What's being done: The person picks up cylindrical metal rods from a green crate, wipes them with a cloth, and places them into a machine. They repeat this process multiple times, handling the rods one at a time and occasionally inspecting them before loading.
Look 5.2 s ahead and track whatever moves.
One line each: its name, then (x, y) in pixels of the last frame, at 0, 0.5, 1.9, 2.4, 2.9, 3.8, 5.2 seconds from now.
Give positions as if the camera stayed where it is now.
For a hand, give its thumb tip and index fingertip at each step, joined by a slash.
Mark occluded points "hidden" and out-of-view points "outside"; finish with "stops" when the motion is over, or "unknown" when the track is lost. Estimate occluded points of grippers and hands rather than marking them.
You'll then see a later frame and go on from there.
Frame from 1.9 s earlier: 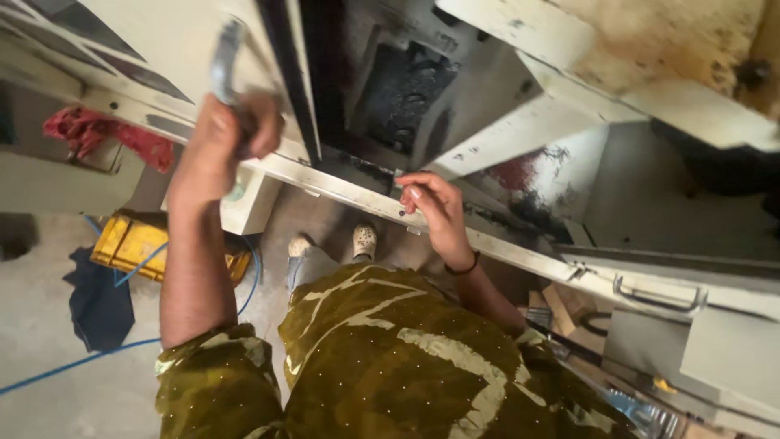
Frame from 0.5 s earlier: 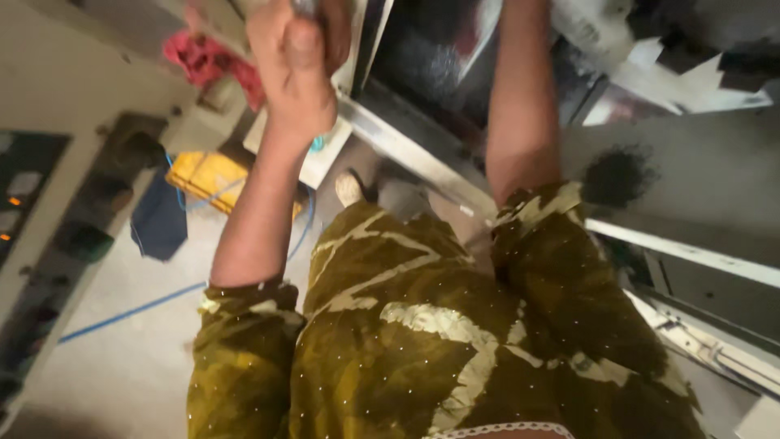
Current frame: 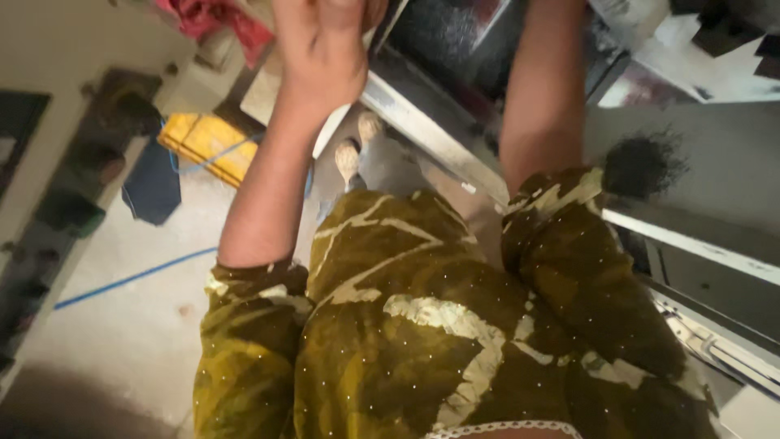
single steel rod: hidden hidden (497, 414) (478, 408) (477, 407) (465, 400) outside
left hand: outside/(363, 18) (305, 14)/(338, 26) unknown

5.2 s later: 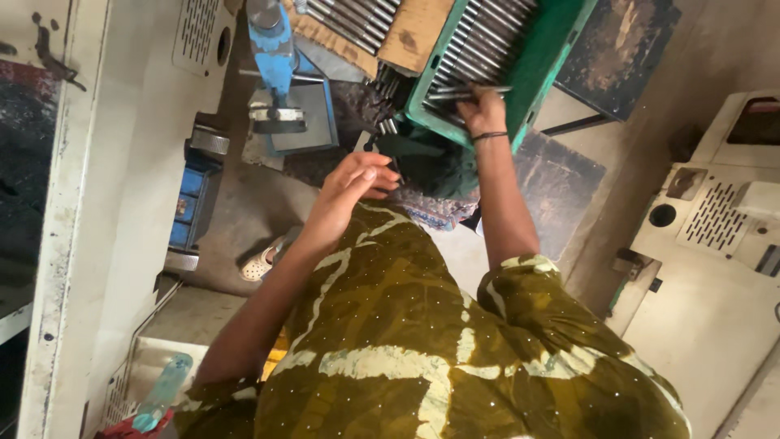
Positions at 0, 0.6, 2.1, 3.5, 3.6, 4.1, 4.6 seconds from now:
bunch of steel rods: (388, 127) (388, 127) (388, 127) (396, 125) (404, 132) (298, 191) outside
single steel rod: (473, 90) (473, 67) hidden hidden hidden hidden hidden
left hand: (368, 172)/(384, 164) (389, 164)/(403, 159) (351, 155)/(371, 154) (282, 234)/(306, 213) (264, 264)/(288, 238) (221, 398)/(228, 357) outside
right hand: (475, 80)/(472, 74) (476, 88)/(481, 56) (415, 151)/(412, 140) (393, 132)/(408, 124) (392, 126)/(405, 120) (290, 172)/(283, 168) outside

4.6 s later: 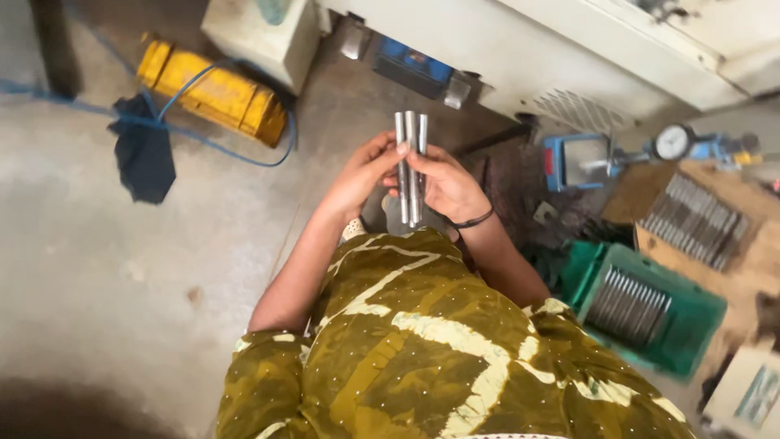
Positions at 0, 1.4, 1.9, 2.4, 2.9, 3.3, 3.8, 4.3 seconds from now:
bunch of steel rods: (411, 168) outside outside outside outside outside outside outside
left hand: (402, 149)/(410, 143) outside outside outside outside outside outside outside
right hand: (415, 155)/(397, 154) (404, 22)/(390, 17) outside outside outside outside outside (512, 8)/(488, 5)

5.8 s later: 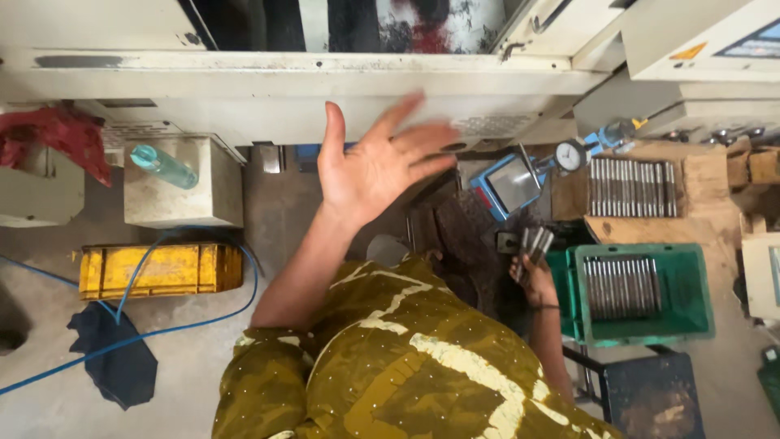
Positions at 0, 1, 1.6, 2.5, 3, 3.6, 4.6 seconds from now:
dark green cloth: (517, 305) (517, 305) (550, 312) (475, 164) (440, 183) (428, 154) (422, 183)
left hand: (325, 109)/(419, 106) (362, 97)/(423, 85) (449, 117)/(482, 120) (469, 170)/(460, 138) (461, 184)/(445, 143) (459, 166)/(437, 114) (436, 179)/(426, 147)
right hand: (522, 249)/(520, 245) (524, 266)/(546, 261) (574, 308)/(583, 297) (481, 143)/(482, 113) (491, 171)/(446, 174) (458, 158)/(426, 136) (445, 192)/(456, 137)

